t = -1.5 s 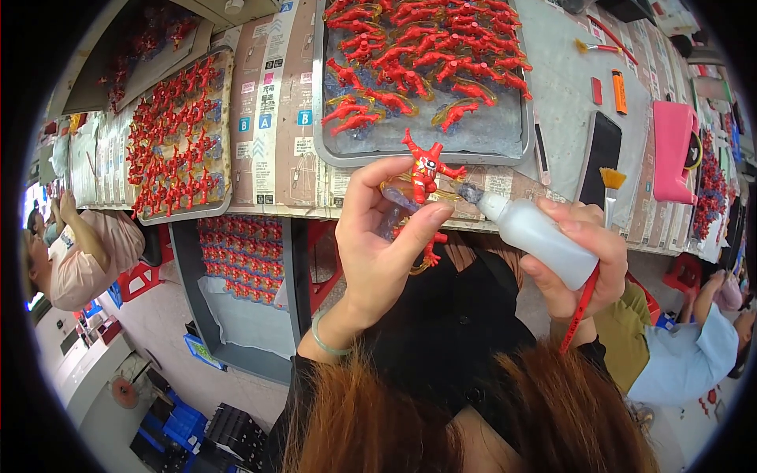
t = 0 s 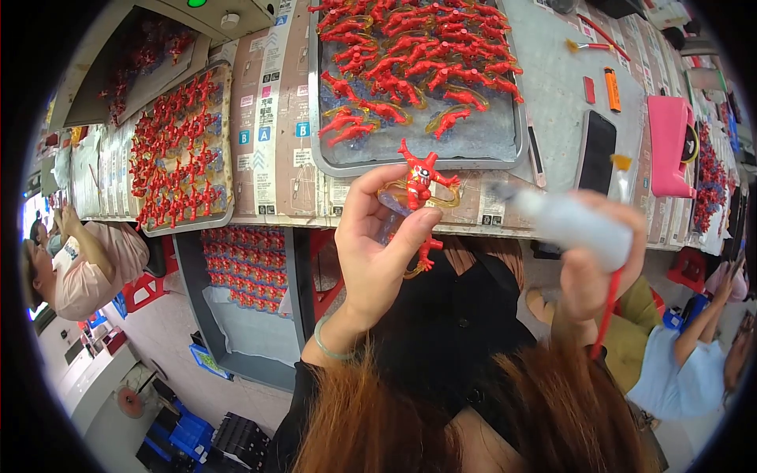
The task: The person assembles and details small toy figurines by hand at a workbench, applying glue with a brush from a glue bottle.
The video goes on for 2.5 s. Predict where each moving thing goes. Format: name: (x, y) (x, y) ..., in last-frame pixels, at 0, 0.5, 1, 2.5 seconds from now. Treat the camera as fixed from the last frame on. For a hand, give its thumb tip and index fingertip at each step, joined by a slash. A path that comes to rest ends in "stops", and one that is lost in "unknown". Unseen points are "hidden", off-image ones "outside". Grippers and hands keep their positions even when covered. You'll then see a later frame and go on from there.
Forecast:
red toy figurine with yellow trim: (419, 181) (434, 192) (466, 213) (464, 213)
red toy figurine with yellow trim: (422, 251) (426, 259) (444, 273) (442, 275)
translucent white glue bottle: (570, 227) (573, 94) (563, 96) (563, 96)
red-handled brush: (616, 270) (585, 116) (545, 221) (540, 226)
left hand: (431, 213)/(403, 169) (418, 212)/(408, 180) (445, 226)/(444, 206) (451, 226)/(442, 195)
right hand: (554, 256)/(600, 204) (564, 94)/(588, 90) (485, 214)/(480, 203) (482, 216)/(475, 208)

